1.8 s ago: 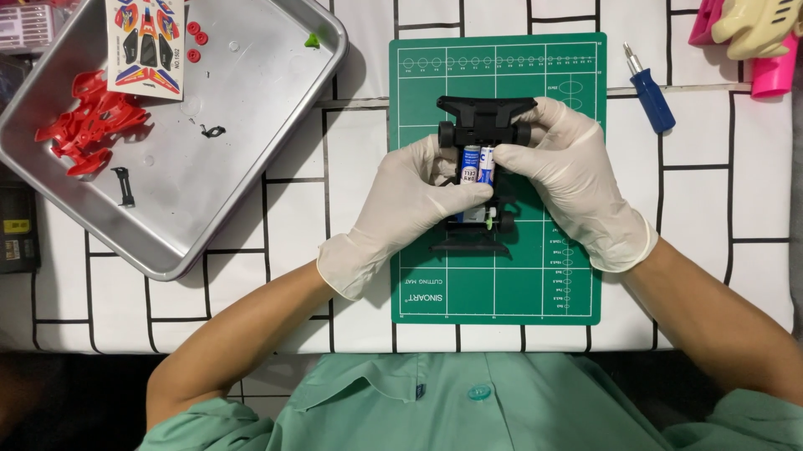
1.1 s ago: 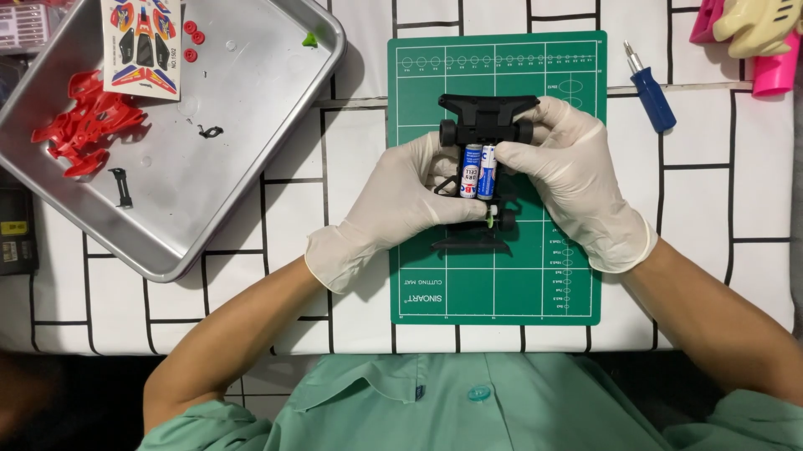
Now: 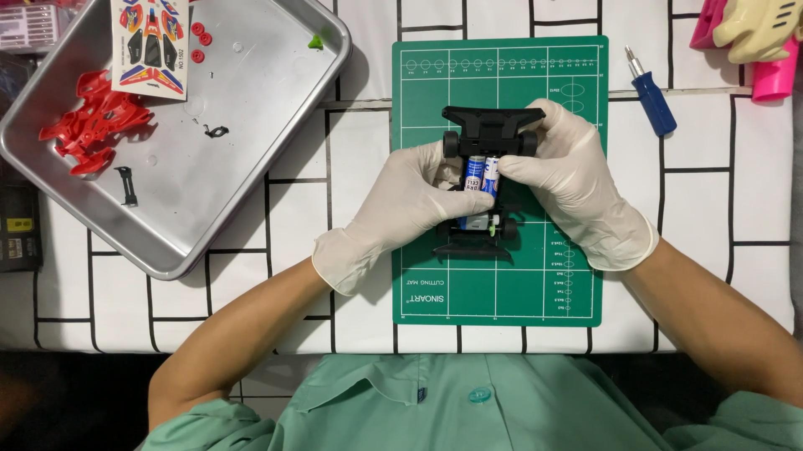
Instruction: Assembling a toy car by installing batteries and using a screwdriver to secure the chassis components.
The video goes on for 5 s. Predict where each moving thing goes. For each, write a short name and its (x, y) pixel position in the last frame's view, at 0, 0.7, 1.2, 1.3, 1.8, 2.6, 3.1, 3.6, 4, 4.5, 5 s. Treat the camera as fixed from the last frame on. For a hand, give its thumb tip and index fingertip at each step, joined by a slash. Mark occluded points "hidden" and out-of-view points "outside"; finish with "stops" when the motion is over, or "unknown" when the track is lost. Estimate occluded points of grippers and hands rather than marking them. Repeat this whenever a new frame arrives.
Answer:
black toy car chassis: (483, 183) (485, 184) (486, 185) (487, 187) (484, 183) (470, 162) (477, 173) (483, 175) (489, 180) (490, 182) (494, 188)
blue and white battery: (473, 179) (475, 180) (476, 181) (477, 183) (475, 178) (466, 154) (473, 162) (477, 161) (478, 167) (478, 173) (482, 178)
blue and white battery: (491, 179) (492, 180) (492, 182) (494, 184) (492, 177) (481, 154) (488, 162) (497, 168) stops
left hand: (495, 207)/(488, 173) (497, 207)/(488, 175) (489, 209)/(481, 176) (493, 209)/(486, 174) (499, 208)/(492, 169) (482, 170)/(477, 146) (485, 181)/(477, 163) (478, 183)/(437, 92) (470, 193)/(480, 122) (497, 211)/(487, 135) (494, 204)/(496, 156)
right hand: (490, 164)/(507, 131) (489, 168)/(511, 141) (493, 168)/(519, 145) (493, 169)/(520, 147) (490, 163)/(512, 133) (477, 168)/(484, 130) (482, 163)/(483, 120) (488, 168)/(495, 130) (508, 161)/(502, 139) (506, 156)/(500, 135) (501, 164)/(502, 135)

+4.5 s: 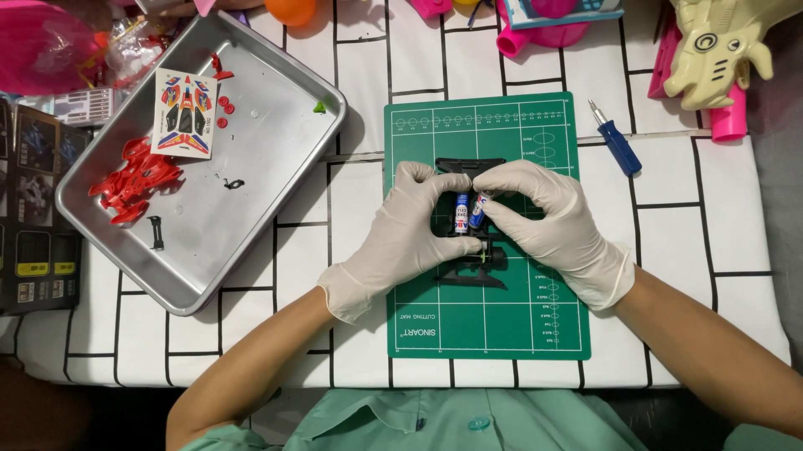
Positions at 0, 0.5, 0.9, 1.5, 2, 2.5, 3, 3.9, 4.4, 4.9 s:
black toy car chassis: (470, 222) (473, 227) (469, 237) stops
blue and white battery: (460, 214) (463, 218) (461, 226) (457, 229) (452, 232) (301, 136) hidden hidden (313, 135) (303, 147)
blue and white battery: (478, 210) (480, 212) (476, 218) (471, 221) (467, 224) (307, 122) (316, 143) (320, 133) stops
small black plastic brace: (157, 232) (157, 232) (157, 232) (157, 232) (157, 232) (157, 232) (157, 232) (157, 232) (157, 232) (173, 214)
left hand: (480, 248)/(467, 181) (476, 242)/(474, 199) (475, 236)/(470, 185) (473, 239)/(482, 211) (460, 226)/(458, 201) (308, 113)/(290, 97) (315, 130)/(316, 119) (317, 126)/(341, 107) (297, 139)/(305, 116) (170, 219)/(156, 210)
right hand: (481, 199)/(472, 181) (477, 206)/(474, 181) (471, 222)/(470, 189) (474, 229)/(473, 194) (492, 195)/(483, 175) (493, 194)/(481, 181) (495, 193)/(482, 182) (499, 193)/(485, 180) (497, 192)/(486, 182) (511, 181)/(499, 172)

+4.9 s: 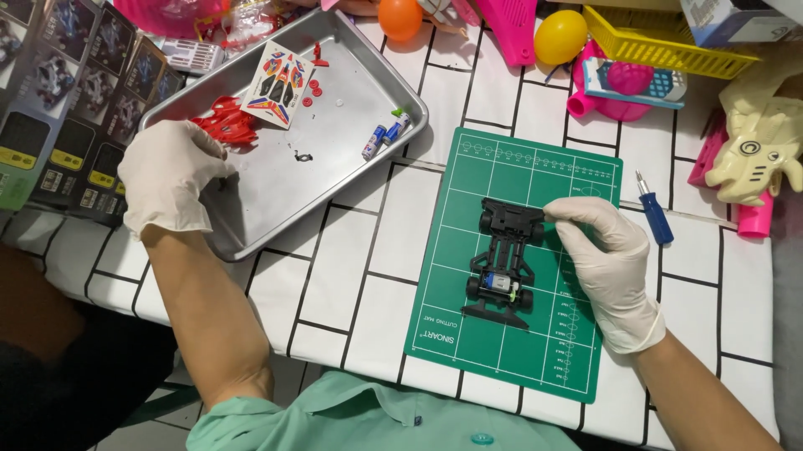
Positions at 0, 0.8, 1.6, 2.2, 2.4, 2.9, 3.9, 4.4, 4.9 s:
small black plastic brace: (246, 168) (300, 142) (516, 242) (510, 247) (505, 248) (504, 251) stops
left hand: (230, 174)/(220, 163) (298, 128)/(307, 108) (494, 230)/(512, 231) (470, 217)/(501, 202) (479, 267)/(506, 229) (485, 267)/(505, 240) (485, 260)/(502, 247) (486, 259)/(500, 252) (486, 258)/(502, 259)
right hand: (559, 219)/(552, 209) (580, 209)/(575, 200) (524, 259)/(522, 239) (522, 256)/(519, 248) (520, 253)/(516, 250) (520, 255)/(515, 252) (530, 255)/(522, 250) (532, 256)/(520, 253) (527, 265)/(521, 264)

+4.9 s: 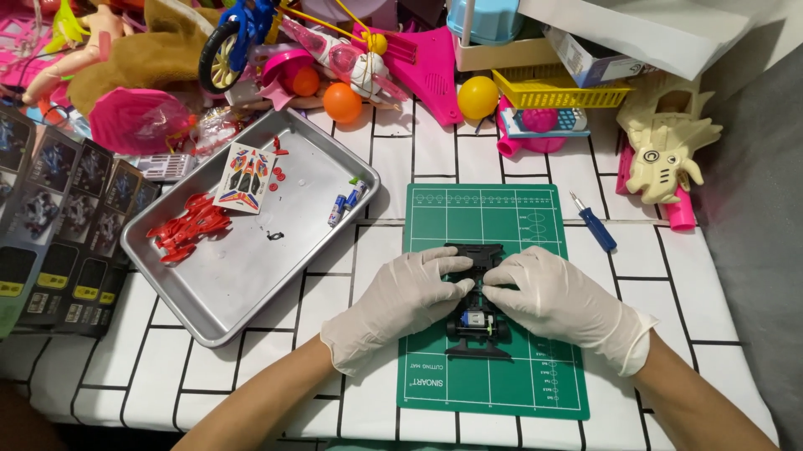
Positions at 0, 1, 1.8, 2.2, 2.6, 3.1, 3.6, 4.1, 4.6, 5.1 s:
small red roller: (274, 187) (274, 187) (274, 187) (274, 187) (317, 199) (374, 215) (437, 233) (444, 243) stops
left hand: (455, 294)/(469, 292) (453, 295)/(470, 276) (444, 263)/(438, 250) (254, 186)/(268, 177) (267, 192)/(277, 189) (363, 191)/(372, 179) (438, 244)/(441, 223) (446, 254)/(451, 233) stops
right hand: (492, 293)/(487, 294) (492, 284)/(484, 272) (564, 221)/(570, 208) (574, 221)/(574, 199) stops

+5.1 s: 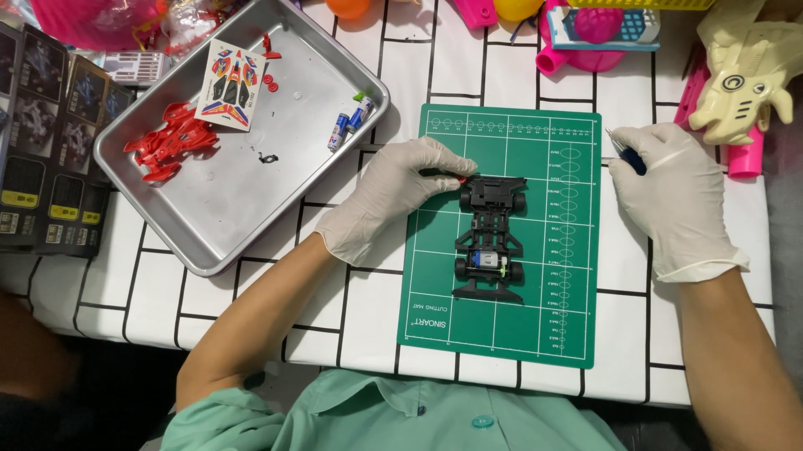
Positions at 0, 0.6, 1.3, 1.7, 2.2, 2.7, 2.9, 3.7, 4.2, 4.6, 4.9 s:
small red roller: (272, 86) (272, 86) (272, 86) (272, 86) hidden hidden hidden (459, 118) (492, 139) (511, 151) (512, 151)
left hand: (461, 190)/(472, 167) (459, 182)/(474, 165) (393, 114)/(403, 77) (245, 89)/(255, 60) (272, 78)/(257, 65) (269, 81)/(265, 66) (269, 80)/(264, 64) (459, 129)/(474, 92) (517, 170)/(544, 150) (500, 151)/(528, 126) (501, 148)/(539, 130)

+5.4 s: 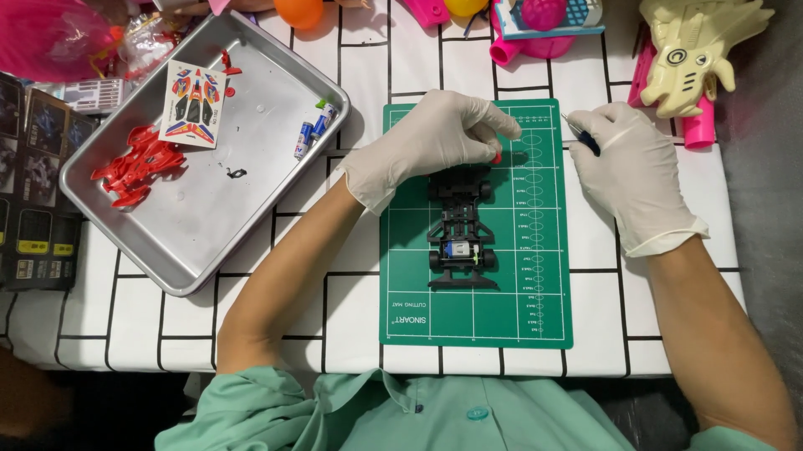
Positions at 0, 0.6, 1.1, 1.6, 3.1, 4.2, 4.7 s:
small red roller: (497, 158) (493, 167) (491, 168) hidden (486, 171) stops
small red roller: (230, 91) (230, 91) (230, 91) (230, 91) (232, 89) (388, 172) (428, 267)
left hand: (496, 153)/(516, 137) (493, 159)/(517, 142) (489, 156)/(517, 142) (489, 168)/(521, 145) (218, 90)/(216, 64) (392, 183)/(390, 140) (425, 278)/(438, 247)

